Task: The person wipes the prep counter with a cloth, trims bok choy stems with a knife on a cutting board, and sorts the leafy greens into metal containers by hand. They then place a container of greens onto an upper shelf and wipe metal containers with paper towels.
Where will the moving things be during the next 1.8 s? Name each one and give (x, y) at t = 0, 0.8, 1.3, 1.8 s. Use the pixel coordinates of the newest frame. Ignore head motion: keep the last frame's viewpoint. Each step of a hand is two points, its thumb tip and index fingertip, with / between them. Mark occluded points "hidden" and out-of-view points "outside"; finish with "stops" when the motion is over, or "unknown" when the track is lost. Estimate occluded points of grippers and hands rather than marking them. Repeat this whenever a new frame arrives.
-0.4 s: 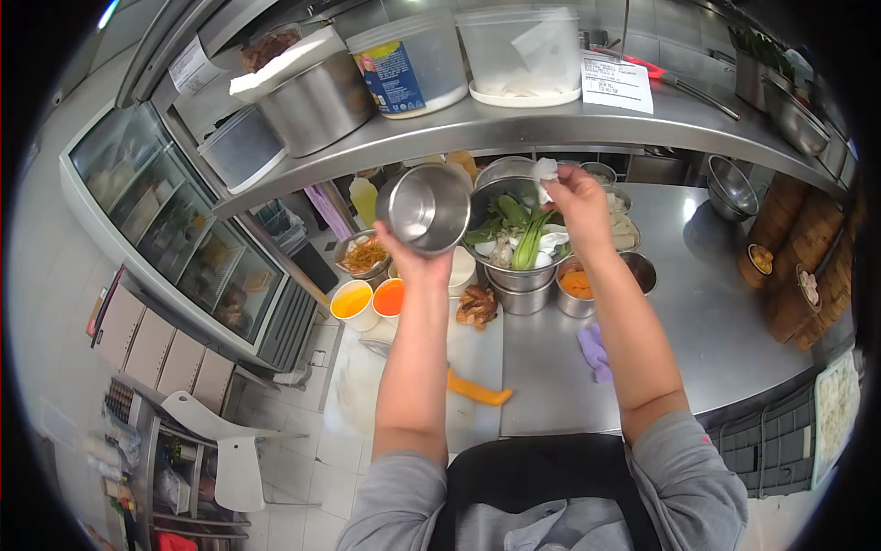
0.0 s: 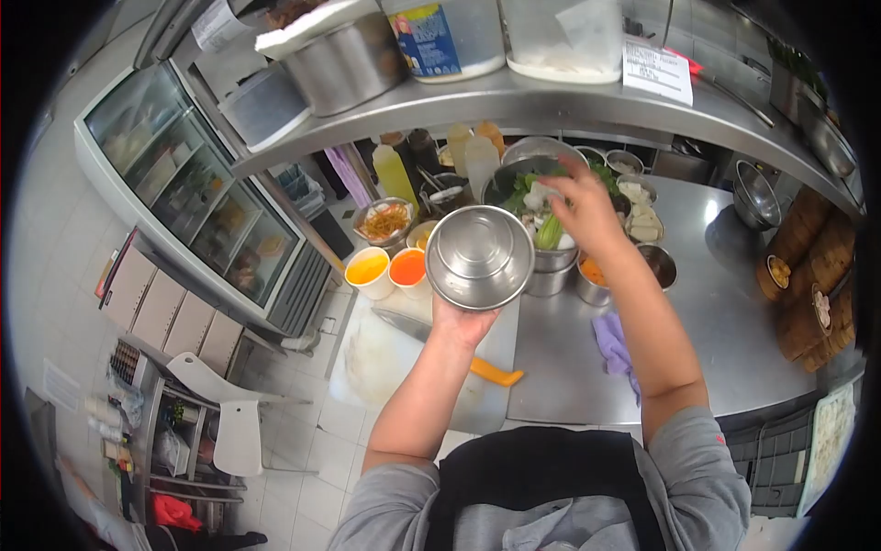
empty round steel container: (479, 258) (548, 313) stops
purple cloth: (613, 344) (632, 357) (539, 395) (783, 414)
orange-handled knife: (472, 364) (472, 364) (483, 340) (489, 347)
left hand: (452, 246)/(481, 238) (526, 393)/(529, 380) (511, 374)/(517, 349) (571, 416)/(584, 406)
right hand: (558, 195)/(544, 178) (610, 324)/(610, 301) (552, 435)/(532, 422) (777, 400)/(778, 400)

